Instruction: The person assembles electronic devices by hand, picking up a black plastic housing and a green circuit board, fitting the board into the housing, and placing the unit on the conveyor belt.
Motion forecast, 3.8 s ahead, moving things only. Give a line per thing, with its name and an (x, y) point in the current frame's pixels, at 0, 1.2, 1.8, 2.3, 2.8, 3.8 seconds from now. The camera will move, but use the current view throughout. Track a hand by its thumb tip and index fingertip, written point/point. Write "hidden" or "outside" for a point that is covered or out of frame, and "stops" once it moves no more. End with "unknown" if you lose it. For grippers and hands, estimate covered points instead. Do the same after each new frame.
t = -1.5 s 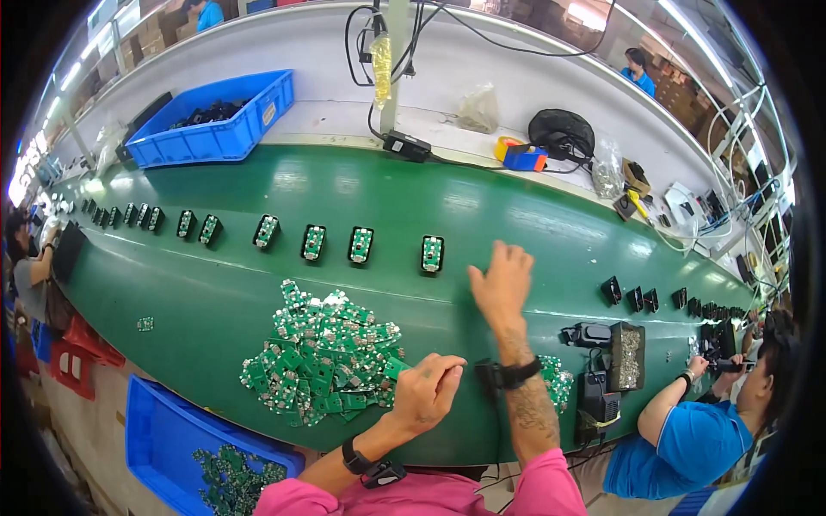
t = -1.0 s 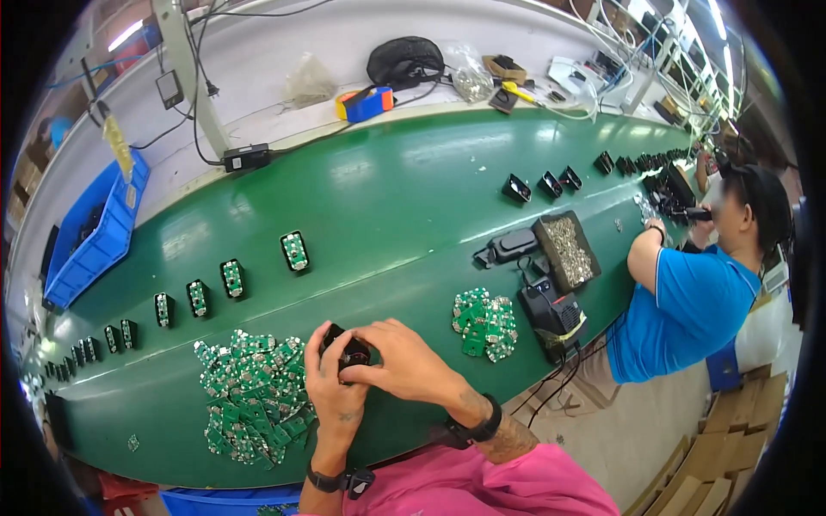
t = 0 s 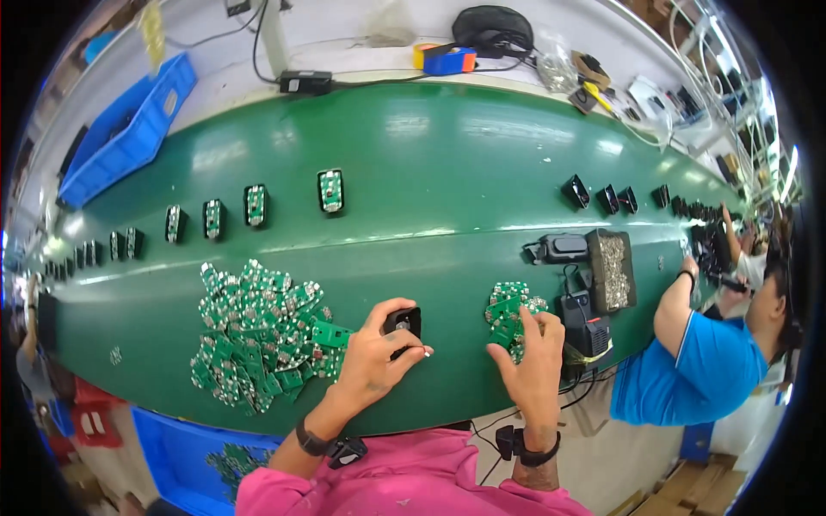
black plastic housing: (404, 330) (414, 345) (413, 324) (399, 309) (406, 316) (402, 322)
green circuit board: hidden (419, 333) (431, 315) (411, 328) (408, 326) (409, 338)
left hand: (425, 353)/(417, 345) (422, 345)/(417, 357) (423, 327)/(421, 325) (415, 349)/(400, 288) (409, 338)/(408, 292) (398, 347)/(414, 304)
right hand: (495, 350)/(516, 318) (435, 349)/(417, 322) (447, 327)/(436, 296) (436, 339)/(431, 295) (428, 335)/(424, 317) (430, 346)/(434, 345)

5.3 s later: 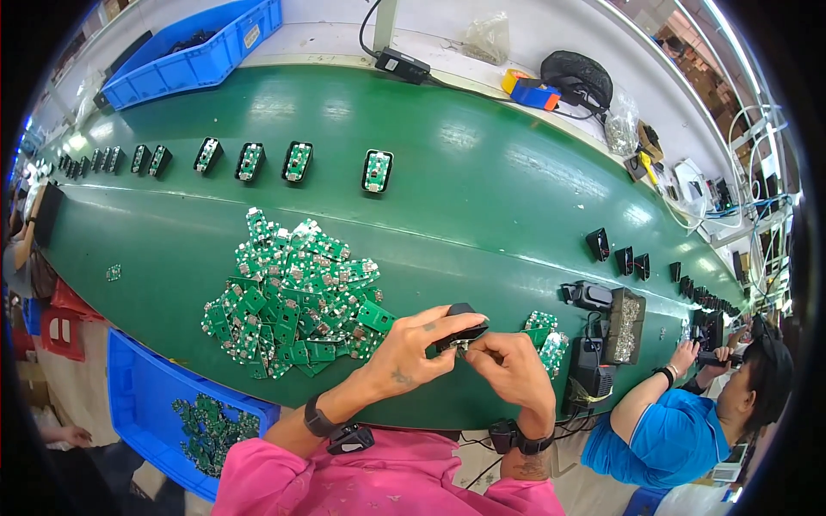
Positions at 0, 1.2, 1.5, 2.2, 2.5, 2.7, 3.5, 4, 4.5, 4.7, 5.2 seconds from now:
black plastic housing: (461, 325) (459, 316) (458, 318) (420, 301) (413, 300) (411, 290) (401, 289) (423, 289) (428, 295) (424, 297) (423, 300)
green circuit board: (462, 343) (463, 333) (463, 336) (438, 313) (425, 309) (415, 309) (403, 300) (425, 302) stops
left hand: (448, 349)/(477, 316) (450, 344)/(472, 308) (449, 349)/(473, 316) (434, 338)/(426, 279) (418, 329)/(419, 277) (419, 317)/(428, 279) (423, 312)/(408, 262) (409, 305)/(416, 260) (419, 302)/(422, 271) stops
right hand: (471, 354)/(475, 356) (468, 342)/(470, 342) (469, 342)/(471, 345) (455, 315)/(451, 308) (455, 312)/(447, 315) (435, 315)/(435, 331) (424, 324)/(429, 326) (436, 303)/(440, 315) (440, 300)/(451, 317) (437, 303)/(448, 314) (434, 302)/(437, 274)

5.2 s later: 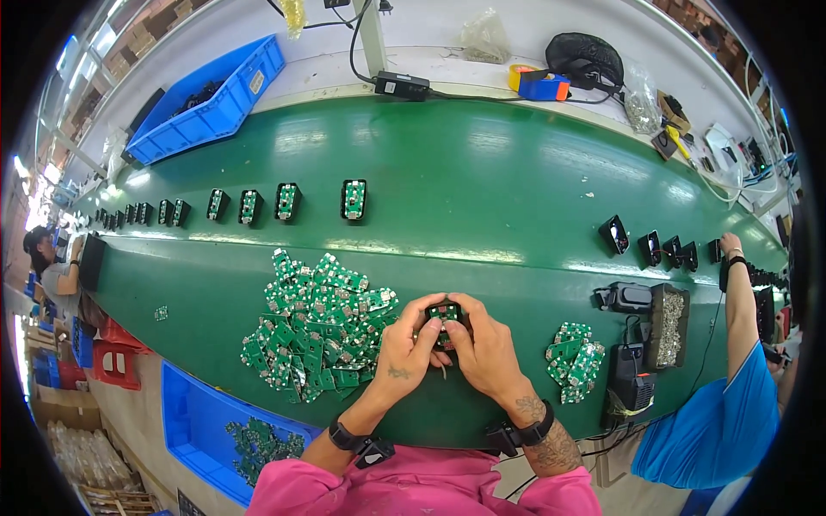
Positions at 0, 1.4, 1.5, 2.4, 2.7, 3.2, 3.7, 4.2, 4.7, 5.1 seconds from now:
black plastic housing: (444, 322) (445, 319) (445, 318) (420, 200) stops
green circuit board: (444, 322) (446, 320) (445, 319) (420, 199) stops
black plastic housing: (614, 235) (614, 235) (614, 235) (601, 226) (582, 231) (460, 368) (447, 355) (442, 358) (446, 358) (455, 363)
green circuit board: hidden hidden hidden hidden hidden hidden hidden (585, 363) (477, 373) (470, 374)
left hand: (436, 320)/(440, 298) (433, 317)/(432, 287) (434, 318)/(432, 286) outside (455, 429)/(441, 357) (466, 393)/(473, 361) (455, 378)/(455, 375) (455, 376)/(459, 374) (455, 380)/(467, 369) (469, 394)/(457, 330)
right hand: (454, 324)/(455, 296) (443, 346)/(450, 283) (444, 343)/(451, 281) (582, 231)/(603, 205) (575, 252)/(589, 237) (487, 388)/(505, 359) (565, 368)/(595, 344) (574, 372)/(596, 364) (485, 378)/(494, 348) (472, 382)/(487, 356)

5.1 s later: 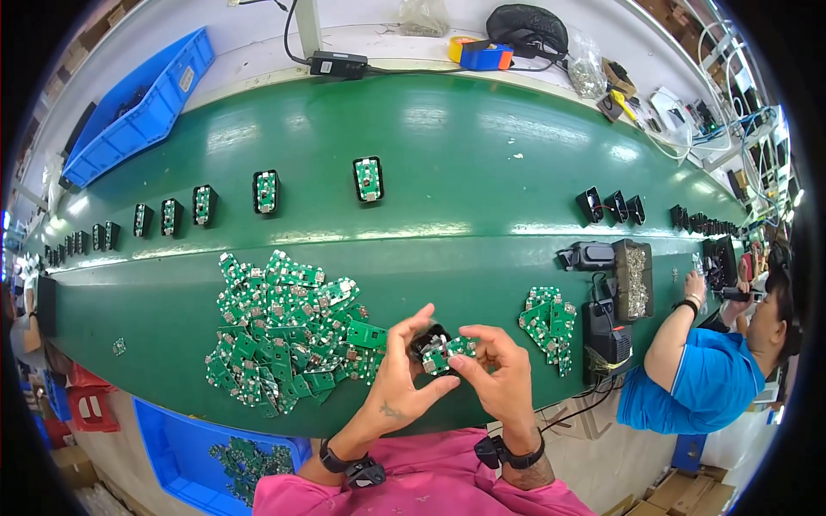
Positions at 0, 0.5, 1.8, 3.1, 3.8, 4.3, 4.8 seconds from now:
black plastic housing: (430, 346) (439, 342) (438, 343) (398, 317) (391, 319) (399, 325) (405, 283)
green circuit board: (448, 355) (445, 350) (446, 357) (423, 302) (417, 306) (409, 334) (407, 301)
left hand: (451, 375)/(426, 312) (444, 364)/(440, 318) (439, 369)/(447, 320) (442, 307)/(440, 245) (431, 299)/(432, 246) (433, 299)/(435, 250) (402, 306)/(412, 249)
right hand: (452, 363)/(462, 334) (460, 351)/(467, 332) (463, 364)/(465, 364) (466, 260)/(464, 265) (461, 277)/(463, 284) (448, 298)/(456, 307) (438, 301)/(446, 304)

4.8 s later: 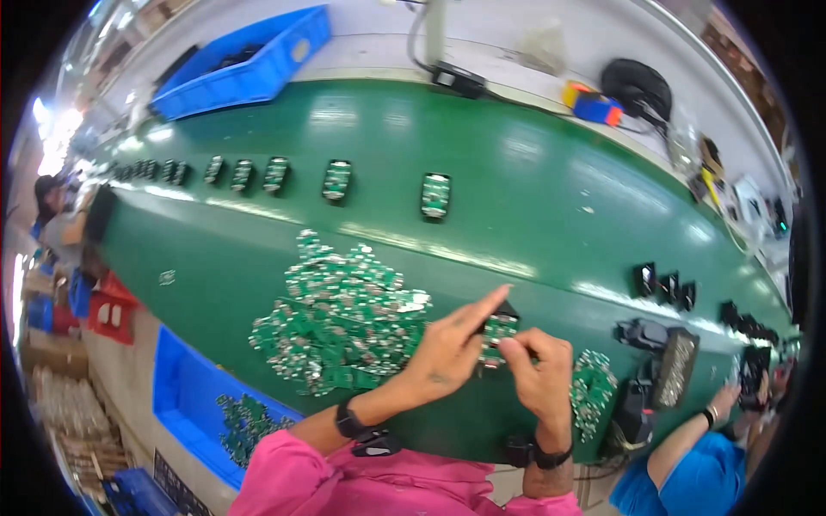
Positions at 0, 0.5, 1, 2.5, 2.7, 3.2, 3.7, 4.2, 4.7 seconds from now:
black plastic housing: (502, 322) (525, 331) (528, 328) (461, 321) (507, 240) (522, 213) stops
green circuit board: (497, 339) (524, 334) (525, 336) (459, 319) (507, 237) (522, 212) stops
black plastic housing: (644, 279) (644, 279) (644, 279) (644, 279) (644, 279) (609, 298) (562, 320) (521, 369) (511, 374)
left hand: (474, 335)/(502, 287) (494, 344)/(510, 312) (488, 337)/(498, 313) (490, 324)/(477, 287) (498, 337)/(480, 288) (495, 356)/(495, 330) (513, 392)/(519, 329) (503, 398)/(515, 385) (510, 388)/(508, 386)
right hand: (508, 342)/(514, 347) (508, 345)/(517, 355) (499, 344)/(516, 308) (484, 332)/(513, 296) (506, 253)/(529, 247) (612, 257)/(638, 243) (549, 347)/(568, 333) (591, 397)/(610, 391) (603, 396)/(608, 398)

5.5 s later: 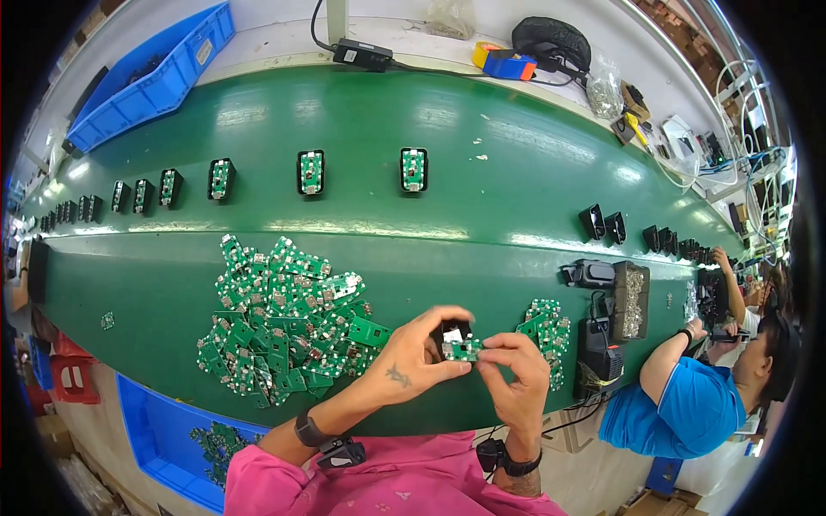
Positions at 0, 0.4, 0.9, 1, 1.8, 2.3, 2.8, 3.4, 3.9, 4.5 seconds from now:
black plastic housing: (454, 335) (465, 332) (466, 333) (467, 333) (468, 322) (451, 311) (410, 279) (428, 287) (450, 278) (441, 289)
green circuit board: (463, 350) (462, 338) (458, 342) (459, 342) (458, 342) (456, 329) (393, 283) (399, 286) (405, 301) (407, 296)
left hand: (463, 366)/(466, 330) (465, 358)/(467, 303) (458, 352)/(466, 305) (458, 352)/(466, 304) (453, 350)/(473, 303) (444, 343)/(459, 300) (396, 303)/(376, 253) (380, 309)/(373, 260) (381, 305)/(389, 250) (402, 298)/(396, 268)
right hand: (479, 364)/(484, 355) (485, 358)/(481, 350) (469, 349)/(464, 341) (468, 349)/(463, 341) (473, 356)/(474, 352) (460, 344)/(461, 341) (417, 281)/(424, 275) (415, 293)/(416, 304) (420, 311)/(425, 319) (423, 299)/(437, 309)

